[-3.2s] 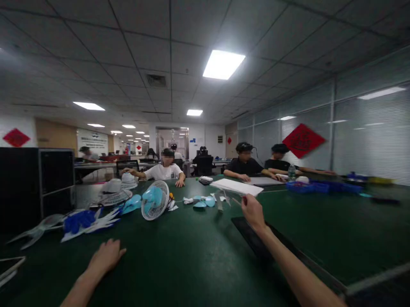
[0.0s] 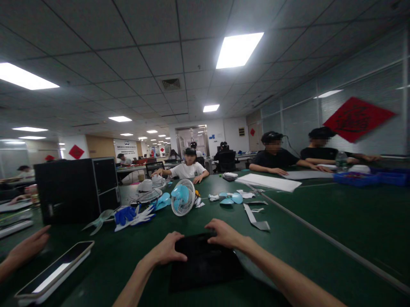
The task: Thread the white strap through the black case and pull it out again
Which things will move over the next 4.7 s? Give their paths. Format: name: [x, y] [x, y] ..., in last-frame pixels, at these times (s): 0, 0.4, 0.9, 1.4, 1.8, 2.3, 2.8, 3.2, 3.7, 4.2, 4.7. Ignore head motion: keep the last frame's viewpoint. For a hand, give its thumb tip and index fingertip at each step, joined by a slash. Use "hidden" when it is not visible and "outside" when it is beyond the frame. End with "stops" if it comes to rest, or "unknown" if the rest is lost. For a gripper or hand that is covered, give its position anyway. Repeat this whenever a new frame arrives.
white strap: [251, 215] [251, 215] [250, 210] [261, 209] [250, 189] [206, 204] [198, 223] [201, 254] [200, 261] stops
left hand: [186, 261]/[185, 237] [182, 261]/[183, 238] [181, 260]/[183, 239] [181, 260]/[183, 238] [182, 259]/[183, 236] [172, 222]/[173, 217] [179, 220]/[181, 223] [183, 253]/[181, 256] [182, 265]/[179, 266] [180, 266]/[178, 267] [192, 265]/[204, 265]
right hand: [210, 243]/[205, 230] [223, 252]/[217, 234] [246, 225]/[247, 216] [269, 214]/[267, 216] [259, 197]/[256, 194] [231, 213]/[228, 215] [223, 223]/[223, 228] [229, 251]/[230, 251] [228, 257]/[227, 257] stops

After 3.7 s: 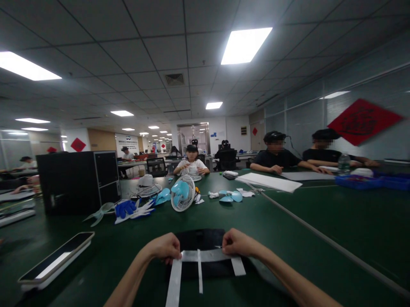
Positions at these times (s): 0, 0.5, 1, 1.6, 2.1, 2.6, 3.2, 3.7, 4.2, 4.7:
flat black case: [205, 252] [205, 252] [205, 252] [205, 252] [205, 252] [205, 252] [205, 252] [203, 250] [202, 259] [269, 233]
white strap: [199, 255] [199, 256] [200, 255] [200, 256] [199, 256] [200, 256] [200, 256] [200, 256] [199, 255] [257, 225]
left hand: [180, 258]/[177, 259] [179, 259]/[176, 260] [190, 259]/[202, 259] [191, 260]/[201, 260] [188, 264]/[203, 262] [181, 269]/[190, 264] [179, 275]/[186, 259] [178, 260]/[185, 249] [155, 228]/[154, 223] [154, 234]/[151, 229]
right hand: [227, 252]/[225, 253] [227, 254]/[225, 253] [227, 255]/[225, 252] [202, 300]/[195, 275] [209, 281]/[196, 260] [234, 271]/[220, 264] [237, 268]/[222, 261] [222, 251]/[223, 255] [200, 239]/[198, 234] [271, 217]/[271, 220]

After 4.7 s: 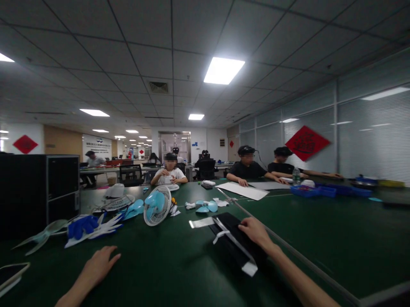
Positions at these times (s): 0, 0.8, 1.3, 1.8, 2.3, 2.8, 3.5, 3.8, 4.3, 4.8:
flat black case: [237, 241] [270, 248] [274, 248] [274, 248] [274, 248] [274, 248] [270, 248] [273, 234] [208, 254] [176, 270]
white strap: [228, 234] [261, 241] [262, 242] [265, 243] [233, 202] [229, 224] stops
left hand: [118, 255]/[115, 249] [118, 257]/[114, 253] [117, 259]/[115, 253] [119, 259]/[116, 253] [119, 260]/[117, 254] [119, 261]/[117, 254] [120, 259]/[118, 253] [121, 259]/[120, 252] [121, 259]/[120, 252] [129, 252]/[128, 245]
right hand: [240, 225]/[240, 228] [279, 236]/[283, 243] [281, 257]/[283, 257] [280, 257]/[275, 258] [247, 214]/[245, 216] [235, 222]/[237, 223] [277, 235]/[278, 236] [281, 223]/[284, 228] [210, 232]/[209, 231] [177, 250]/[175, 246]

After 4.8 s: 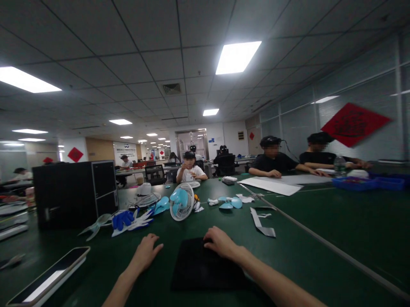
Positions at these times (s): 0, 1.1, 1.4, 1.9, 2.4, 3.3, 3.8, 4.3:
white strap: [257, 222] [257, 222] [257, 218] [265, 213] [232, 201] [204, 259] [203, 268] [203, 268]
left hand: [162, 244]/[160, 239] [189, 260]/[186, 240] [188, 260]/[186, 241] [188, 261]/[185, 242] [172, 221]/[172, 215] [186, 260]/[180, 266] [183, 272]/[177, 274] [182, 272]/[178, 274]
right hand: [205, 246]/[203, 242] [238, 229]/[239, 219] [258, 228]/[259, 221] [272, 219]/[269, 221] [244, 207]/[241, 210] [235, 255]/[235, 256] [232, 263]/[230, 261] [233, 264]/[230, 262]

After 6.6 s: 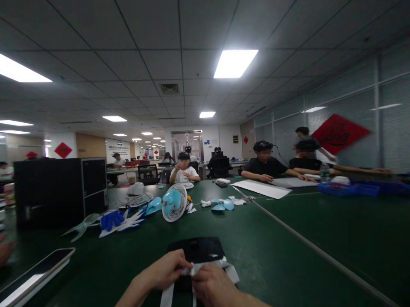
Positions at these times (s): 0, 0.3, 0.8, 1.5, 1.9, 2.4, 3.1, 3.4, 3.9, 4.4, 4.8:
flat black case: [197, 257] [197, 257] [197, 257] [197, 257] [197, 257] [197, 257] [196, 264] [208, 262] [287, 246] [298, 254] [301, 253]
white strap: [194, 268] [194, 268] [193, 267] [193, 268] [193, 269] [194, 268] [193, 269] [202, 257] [278, 239] [286, 246] [287, 248]
left hand: [186, 271]/[193, 278] [186, 271]/[194, 279] [187, 272]/[194, 279] [185, 272]/[192, 277] [174, 273]/[181, 279] [169, 273]/[174, 274] [144, 239]/[144, 241] [139, 243]/[139, 239] [142, 247]/[141, 243] stops
right hand: [194, 294]/[196, 293] [193, 304]/[198, 298] unknown

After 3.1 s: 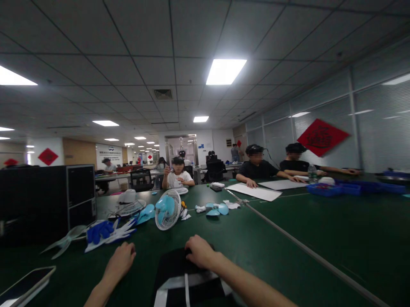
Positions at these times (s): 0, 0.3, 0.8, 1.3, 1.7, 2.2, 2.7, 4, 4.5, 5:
flat black case: [190, 275] [202, 272] [281, 250] [291, 257] [293, 255] [293, 255] [293, 255] [291, 256] [282, 236] [206, 271]
white strap: [187, 281] [197, 267] [272, 243] [279, 249] [281, 251] [281, 251] [251, 211] [241, 226] stops
left hand: [135, 251]/[135, 253] [130, 256]/[130, 251] [133, 260]/[133, 255] [133, 261]/[132, 255] [133, 262]/[132, 256] [133, 262]/[133, 256] [133, 262]/[133, 256] [133, 262]/[133, 256] [133, 263]/[134, 256] [145, 250]/[144, 245]
right hand: [189, 258]/[186, 253] [203, 243]/[201, 239] [282, 231]/[280, 232] [291, 237]/[293, 241] [311, 264]/[318, 272] [309, 267]/[307, 266] [278, 220]/[276, 217] [294, 240]/[295, 242] [288, 221]/[288, 222] [205, 246]/[203, 244]

